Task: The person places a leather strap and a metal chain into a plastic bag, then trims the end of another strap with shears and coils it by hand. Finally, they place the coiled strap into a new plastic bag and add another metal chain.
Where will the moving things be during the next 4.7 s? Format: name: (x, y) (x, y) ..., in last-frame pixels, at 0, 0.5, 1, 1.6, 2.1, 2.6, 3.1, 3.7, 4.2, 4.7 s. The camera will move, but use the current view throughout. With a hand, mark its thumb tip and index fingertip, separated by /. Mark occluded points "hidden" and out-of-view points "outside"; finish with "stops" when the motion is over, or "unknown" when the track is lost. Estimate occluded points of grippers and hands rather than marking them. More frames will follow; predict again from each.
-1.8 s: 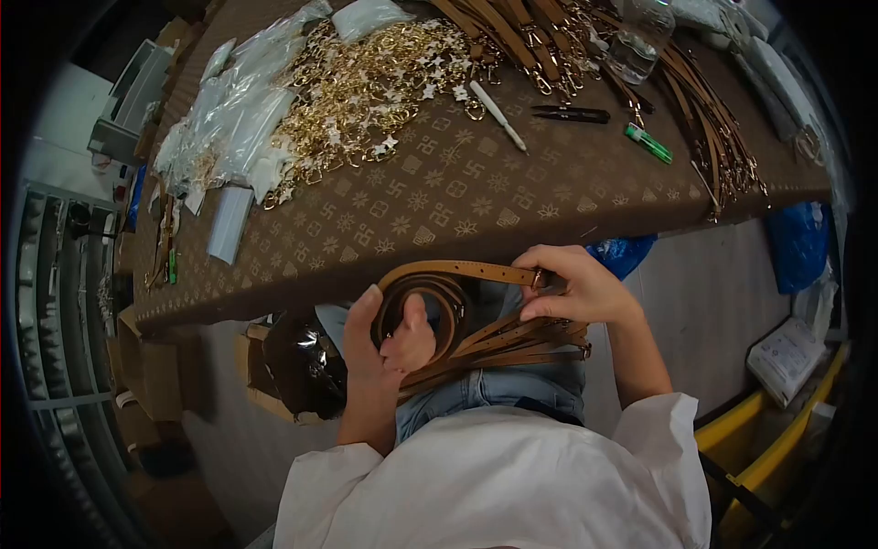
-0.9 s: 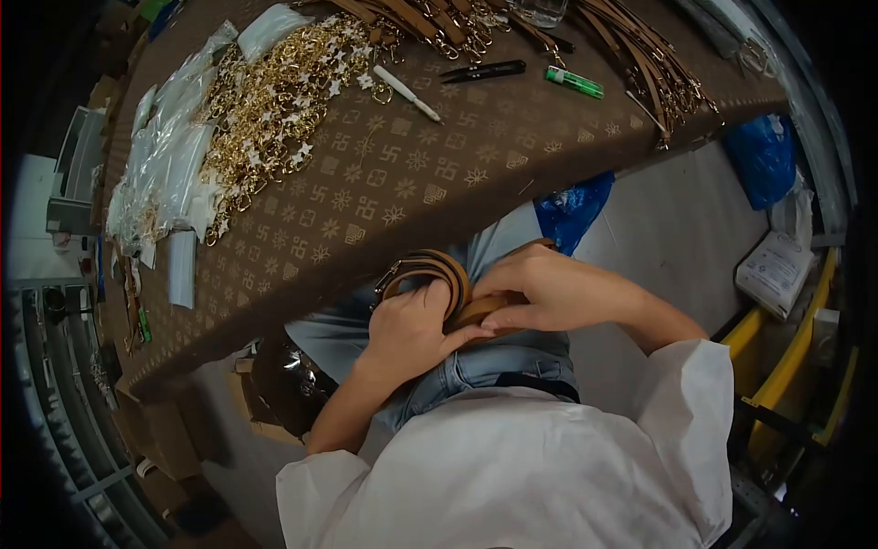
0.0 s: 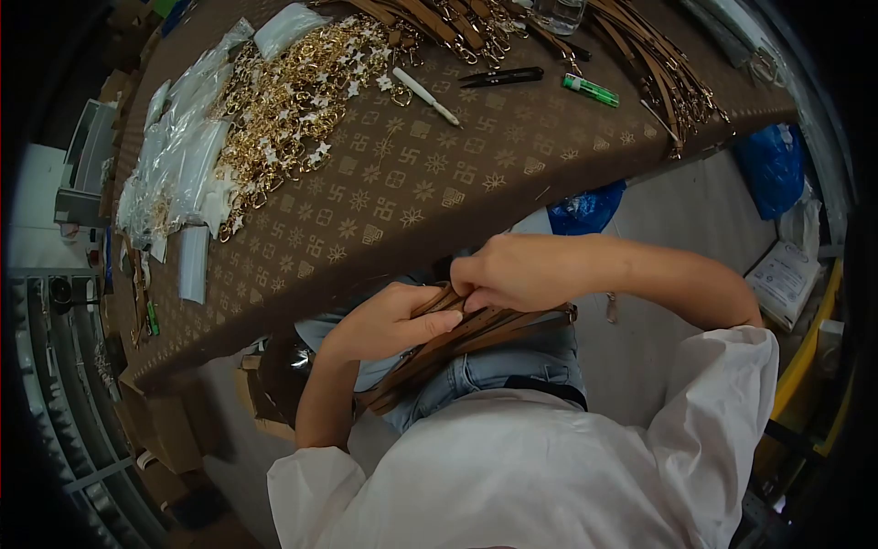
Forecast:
brown leather strap with buckle: (442, 298) (418, 281) (378, 234) (417, 182) (444, 138) (439, 149) (393, 278) (387, 287) (427, 248) (416, 240)
small clear plastic bag: hidden hidden hidden hidden (190, 255) (210, 265) (328, 181) (331, 188) (335, 200) (361, 222)
left hand: (457, 319)/(441, 329) (392, 267)/(424, 321) (316, 231)/(382, 250) (313, 245)/(319, 236) (177, 268)/(173, 266) (228, 286)/(213, 274) (378, 217)/(373, 205) (364, 227)/(362, 221) (371, 235)/(366, 229) (408, 279)/(405, 258)
right hand: (472, 307)/(485, 294) (437, 291)/(420, 258) (398, 251)/(409, 198) (399, 241)/(433, 136) (431, 191)/(460, 97) (428, 207)/(455, 99) (431, 310)/(379, 239) (429, 310)/(374, 250) (427, 297)/(449, 193) (416, 289)/(438, 183)

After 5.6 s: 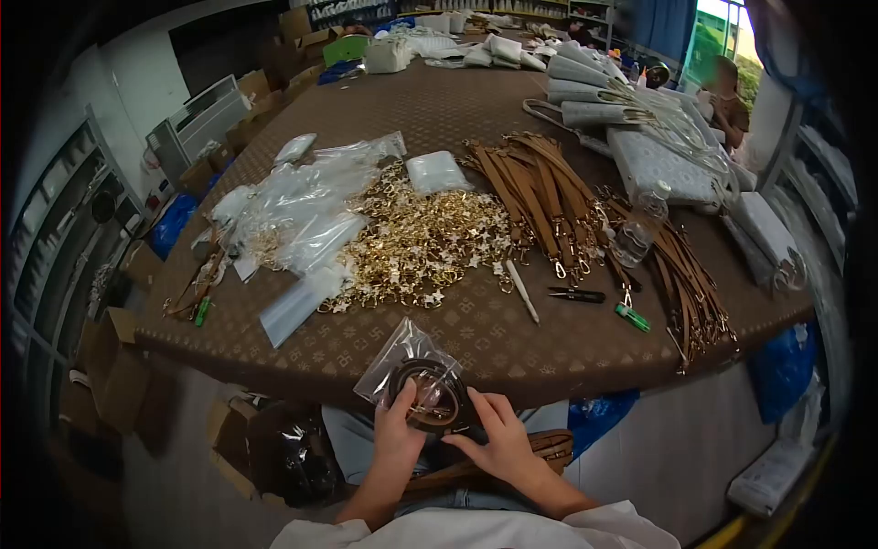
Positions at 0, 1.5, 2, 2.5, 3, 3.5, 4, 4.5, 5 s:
brown leather strap with buckle: (425, 394) (379, 332) (373, 326) (382, 330) (444, 411) (455, 422) (464, 432) (473, 440) (376, 467)
small clear plastic bag: (412, 376) (387, 339) (378, 336) (393, 342) (442, 408) (462, 424) (463, 440) (474, 438) (443, 467)
gold chain with white star charm: hidden (489, 253) (408, 346) (424, 349) (456, 415) (467, 422) (478, 429) (487, 435) hidden
left hand: (409, 386)/(409, 370) (414, 382)/(405, 365) (388, 347)/(386, 344) (411, 387)/(414, 372) (382, 394)/(399, 389) (454, 442)/(458, 425) (458, 446)/(459, 437) (422, 451)/(424, 447) (422, 478)/(424, 474)
right hand: (446, 441)/(466, 389) (492, 259)/(498, 258) (423, 347)/(423, 341) (452, 373)/(448, 354) (479, 410)/(483, 394) (465, 439)/(480, 432) (473, 444)/(480, 439) (511, 441)/(514, 427) (460, 476)/(472, 464)

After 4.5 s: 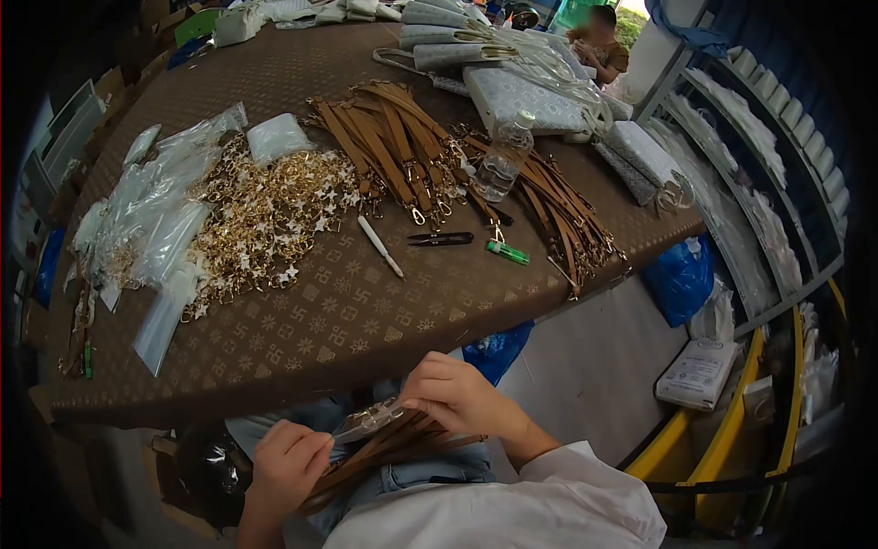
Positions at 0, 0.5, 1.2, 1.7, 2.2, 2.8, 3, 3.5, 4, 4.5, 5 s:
brown leather strap with buckle: (368, 424) (292, 474) (238, 504) hidden hidden hidden hidden hidden hidden hidden hidden
small clear plastic bag: (368, 421) (351, 459) (238, 504) hidden hidden hidden hidden hidden hidden hidden hidden
brown leather strap with buckle: hidden hidden hidden (379, 439) (391, 430) (368, 460) (354, 457) (356, 416) (353, 456) (240, 374) (318, 394)
left hand: (323, 450)/(322, 445) (336, 476)/(336, 471) (236, 504)/(231, 506) (327, 465)/(322, 458) (366, 445)/(363, 435) (253, 516)/(262, 507) (332, 479)/(333, 475) (293, 455)/(298, 455) (327, 451)/(322, 438) (245, 393)/(269, 396) (305, 420)/(317, 397)
right hand: (408, 415)/(406, 400) (372, 463)/(379, 448) (425, 431)/(425, 424) (433, 404)/(430, 398) (422, 409)/(421, 403) (514, 355)/(515, 347) (397, 424)/(389, 404) (458, 366)/(466, 368) (383, 464)/(382, 466) (369, 320)/(368, 312) (452, 257)/(449, 263)

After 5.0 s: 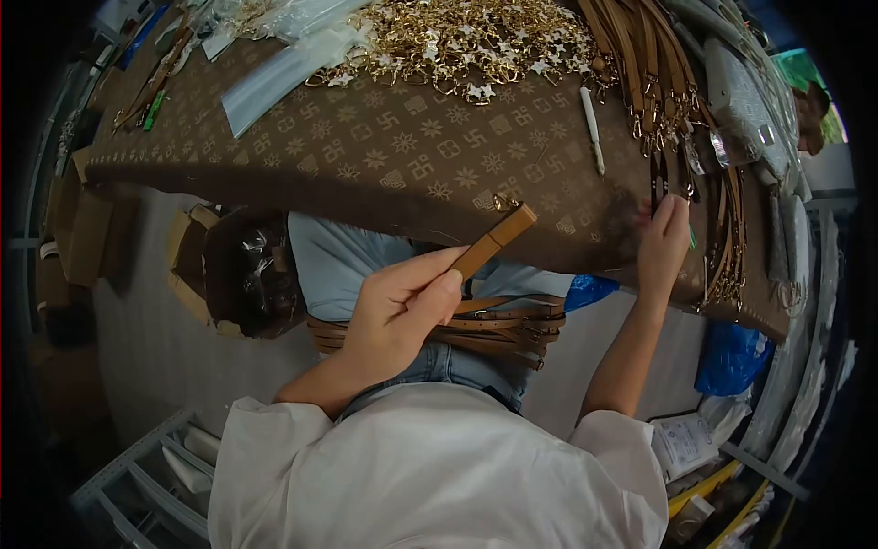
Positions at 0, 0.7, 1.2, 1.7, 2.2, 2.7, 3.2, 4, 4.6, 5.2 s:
brown leather strap with buckle: (480, 251) (486, 253) (486, 254) (485, 257) (488, 256) (481, 255) (456, 221) (500, 286) (517, 275) (644, 308)
black thread snips: (658, 181) (507, 287) (500, 287) (539, 263) (503, 289) (637, 197) (637, 189) stops
left hand: (445, 275)/(473, 252) (462, 285)/(482, 257) (460, 285)/(478, 264) (467, 291)/(485, 248) (471, 296)/(489, 251) (457, 251)/(474, 282) (452, 234)/(474, 206) (427, 287)/(407, 246) (481, 261)/(496, 228) (634, 96)/(618, 94)
right hand: (664, 198)/(653, 200) (498, 306)/(512, 262) (498, 306)/(510, 268) (541, 282)/(562, 242) (501, 306)/(513, 266) (633, 202)/(650, 186) (481, 293)/(480, 272) (556, 310)/(561, 298) (545, 300)/(553, 290) (656, 348)/(657, 339)

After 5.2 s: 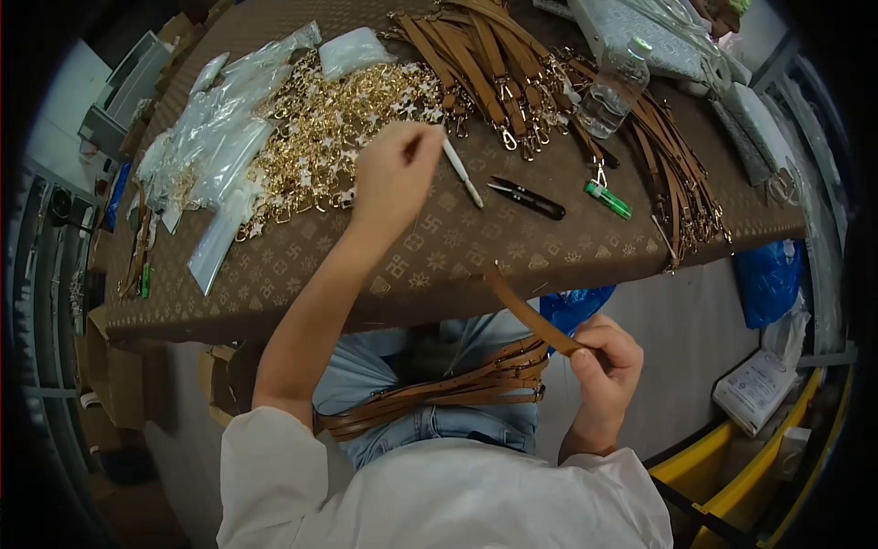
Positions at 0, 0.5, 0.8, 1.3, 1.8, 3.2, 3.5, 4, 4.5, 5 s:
brown leather strap with buckle: (538, 323) (556, 329) (398, 390) (328, 319) (249, 402) (377, 319) (397, 344) (409, 377) (308, 306) (421, 353)
short brown leather strap with clasps: hidden (449, 55) (403, 202) (347, 283) (254, 399) (360, 326) (391, 327) (405, 390) (302, 308) (418, 355)
left hand: (434, 131)/(433, 134) (456, 84)/(462, 95) (348, 280)/(388, 291) (299, 346)/(326, 362) (170, 440)/(229, 451) (304, 312)/(353, 361) (357, 370)/(408, 303) (384, 350)/(417, 373) (236, 326)/(290, 279) (458, 398)/(433, 371)
right hand: (568, 357)/(571, 345) (578, 348)/(581, 338) (445, 366)/(443, 347) (354, 308)/(342, 274) (311, 358)/(277, 334) (445, 358)/(448, 331) (442, 423)/(446, 415) (458, 380)/(461, 371) (463, 379)/(461, 367) (480, 406)/(481, 410)

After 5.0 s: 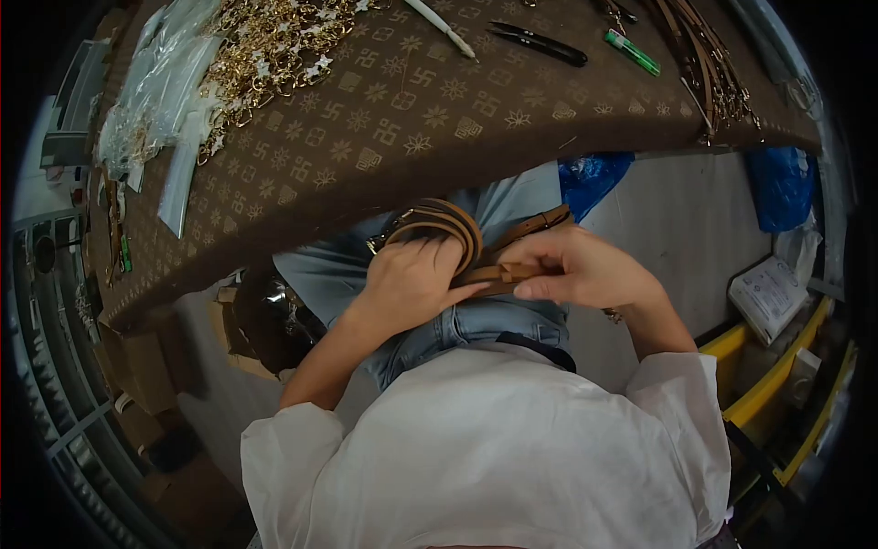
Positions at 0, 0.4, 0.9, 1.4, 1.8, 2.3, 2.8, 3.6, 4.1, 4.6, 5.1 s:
brown leather strap with buckle: (432, 236) (428, 296) (419, 285) (358, 278) (363, 279) (381, 244) (357, 234) (350, 249) (356, 253) (356, 253) (348, 249)
short brown leather strap with clasps: (428, 240) (407, 252) (378, 269) (345, 290) (354, 290) hidden hidden hidden hidden hidden hidden
black thread snips: (540, 44) (540, 44) (540, 44) (540, 44) (540, 44) (540, 44) (526, 37) (463, 265) (461, 267) (458, 272) (469, 272)
left hand: (484, 289)/(451, 258) (386, 321)/(404, 326) (346, 311)/(380, 321) (281, 249)/(334, 299) (275, 264)/(347, 287) (415, 258)/(402, 218) (385, 250)/(369, 229) (377, 279)/(370, 252) (385, 286)/(375, 254) (387, 286)/(377, 251) (378, 279)/(371, 250)
right hand: (516, 296)/(517, 301) (542, 270)/(549, 290) (547, 272)/(539, 291) (502, 264)/(482, 284) (504, 264)/(480, 279) (452, 267)/(435, 287) (533, 43)/(538, 22) (452, 297)/(422, 240) (452, 295)/(425, 246) (447, 298)/(425, 253) (455, 295)/(435, 243)

